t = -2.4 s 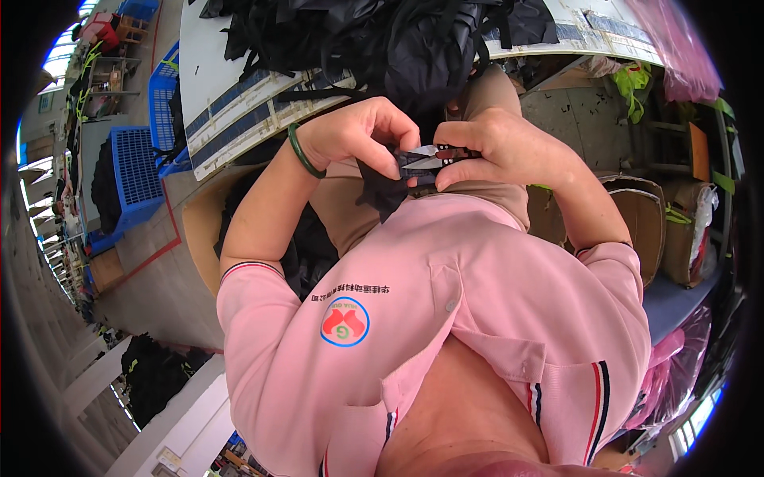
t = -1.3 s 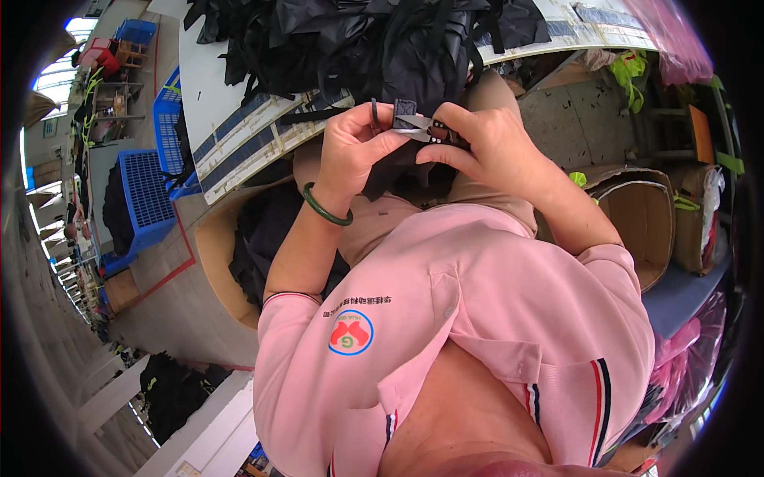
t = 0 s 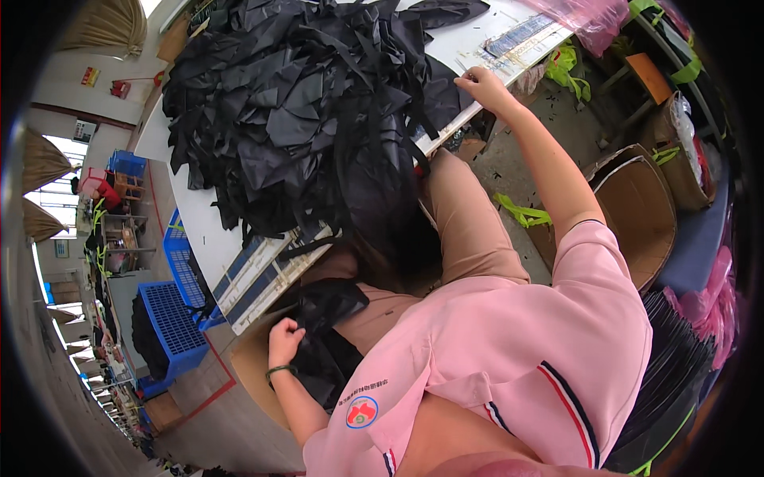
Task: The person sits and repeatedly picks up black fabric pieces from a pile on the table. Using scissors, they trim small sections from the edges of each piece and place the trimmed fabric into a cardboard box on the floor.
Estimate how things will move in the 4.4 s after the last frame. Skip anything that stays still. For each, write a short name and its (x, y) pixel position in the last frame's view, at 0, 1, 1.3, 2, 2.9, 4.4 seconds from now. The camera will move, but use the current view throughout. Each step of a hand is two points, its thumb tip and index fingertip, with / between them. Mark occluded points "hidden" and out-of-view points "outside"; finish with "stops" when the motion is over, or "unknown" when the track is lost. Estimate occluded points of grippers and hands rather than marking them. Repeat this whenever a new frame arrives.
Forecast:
small black-handled thread snips: (470, 79) (381, 20) outside (414, 239) (409, 187) (395, 216)
black fabric piece: (442, 93) (408, 13) outside (339, 289) (382, 273) (346, 275)
left hand: (305, 334)/(298, 334) (288, 318)/(284, 315) (275, 256)/(306, 235) (308, 261)/(336, 234) (367, 273)/(364, 254) (301, 299)/(306, 272)
right hand: (453, 81)/(462, 83) outside outside/(264, 2) (388, 266)/(376, 254) (370, 213)/(383, 206) (372, 240)/(390, 241)

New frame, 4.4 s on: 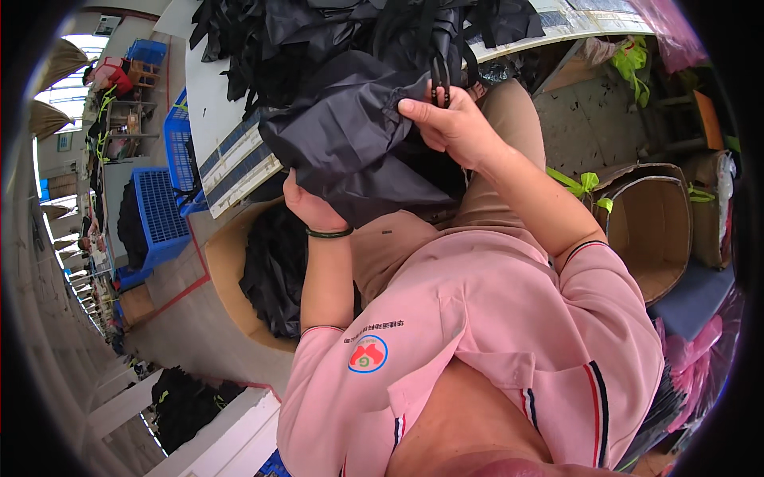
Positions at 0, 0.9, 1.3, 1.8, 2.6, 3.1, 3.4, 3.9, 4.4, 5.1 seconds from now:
small black-handled thread snips: (441, 87) (470, 88) (460, 95) (483, 101) (430, 137) (438, 106) (434, 105) (433, 104) (433, 128) (435, 153)
black fabric piece: (356, 145) (402, 145) (397, 141) (397, 146) (427, 198) (423, 172) (421, 170) (419, 175) (419, 190) (420, 191)
left hand: (292, 168)/(308, 138) (395, 163)/(373, 124) (408, 159)/(384, 111) (399, 156)/(383, 148) (402, 158)/(422, 127) (404, 169)/(389, 135) (409, 163)/(399, 144) (401, 160)/(394, 150) (405, 175)/(401, 163) (405, 182)/(404, 163)
right hand: (404, 105)/(424, 116) (414, 116)/(435, 106) (410, 122)/(430, 120) (423, 114)/(431, 88) (404, 174)/(407, 168) (404, 133)/(411, 129) (403, 130)/(407, 130) (400, 130)/(401, 130) (414, 150)/(412, 158) (437, 188)/(453, 164)

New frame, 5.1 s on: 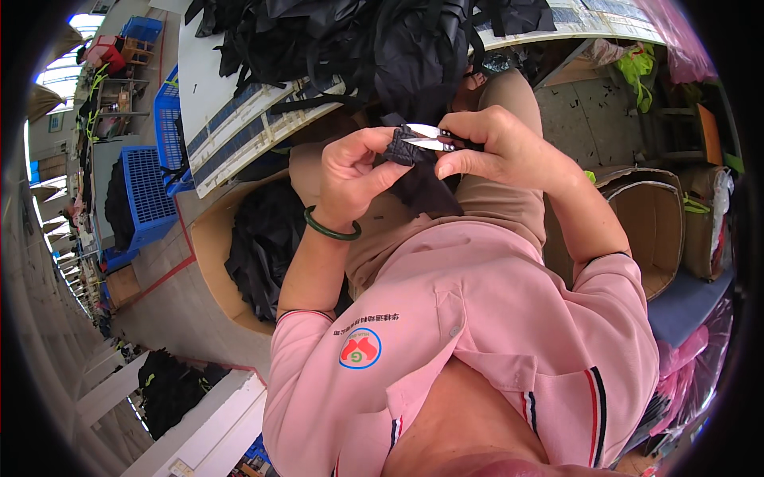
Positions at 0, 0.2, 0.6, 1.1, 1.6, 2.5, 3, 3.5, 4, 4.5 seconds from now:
small black-handled thread snips: (439, 140) (438, 140) (437, 142) (444, 144) (450, 167) (445, 180) (440, 183) (452, 138) (436, 144) (435, 144)
black fabric piece: (420, 179) (420, 182) (423, 186) (425, 189) (393, 226) (392, 227) (394, 229) (417, 177) (423, 178) (424, 182)
left hand: (405, 168)/(405, 148) (407, 171)/(407, 148) (409, 175)/(411, 155) (413, 178)/(413, 158) (389, 204)/(402, 193) (397, 205)/(412, 198) (403, 209)/(417, 203) (405, 150)/(409, 136) (408, 150)/(407, 137) (412, 154)/(411, 147)
right hand: (439, 176)/(457, 152) (438, 180)/(456, 149) (438, 180)/(456, 151) (442, 179)/(457, 154) (459, 205)/(472, 175) (451, 215)/(463, 182) (448, 217)/(467, 185) (444, 175)/(466, 145) (431, 180)/(460, 148) (431, 180)/(459, 151)

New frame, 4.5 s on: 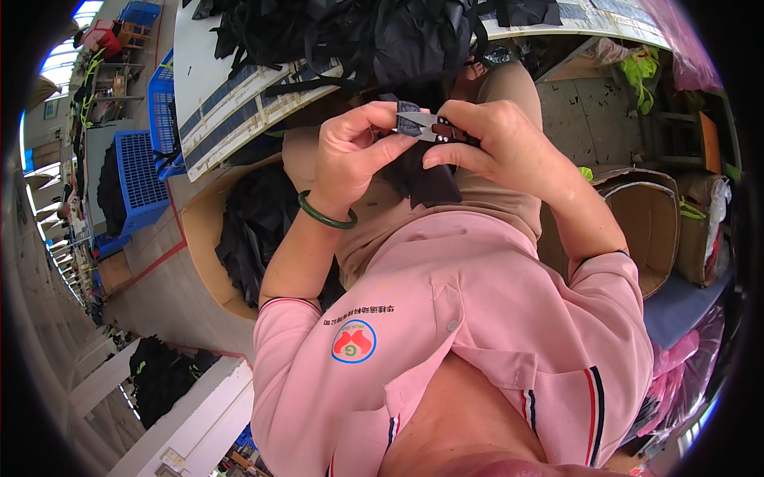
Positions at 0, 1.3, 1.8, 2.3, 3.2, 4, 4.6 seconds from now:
small black-handled thread snips: (434, 129) (429, 66) hidden hidden outside outside (372, 221)
black fabric piece: (421, 167) (208, 258) (298, 249) hidden hidden hidden hidden
black fabric piece: hidden hidden hidden hidden hidden outside (538, 166)
left hand: (410, 138)/(410, 130) (183, 257)/(178, 261) (333, 261)/(322, 250) (337, 275)/(327, 273) outside (228, 388)/(282, 318) (505, 197)/(516, 179)
right hand: (429, 165)/(458, 138) (420, 78)/(426, 78) (355, 93)/(364, 92) (385, 79)/(385, 86) outside outside (380, 250)/(371, 234)

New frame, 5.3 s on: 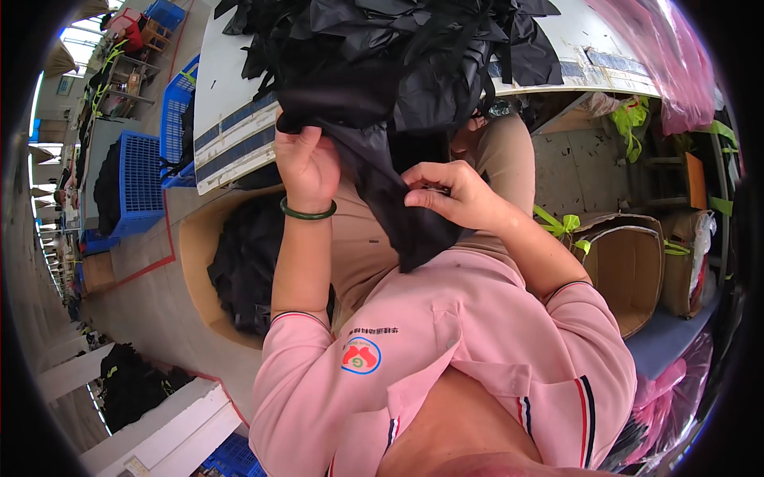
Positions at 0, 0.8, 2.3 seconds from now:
small black-handled thread snips: (432, 186) (453, 118) (450, 142)
black fabric piece: (376, 161) (373, 143) (402, 176)
left hand: (311, 128)/(298, 96) (356, 159)/(361, 123) (408, 175)/(396, 130)
right hand: (410, 201)/(407, 186) (417, 128)/(431, 124) (431, 156)/(431, 141)

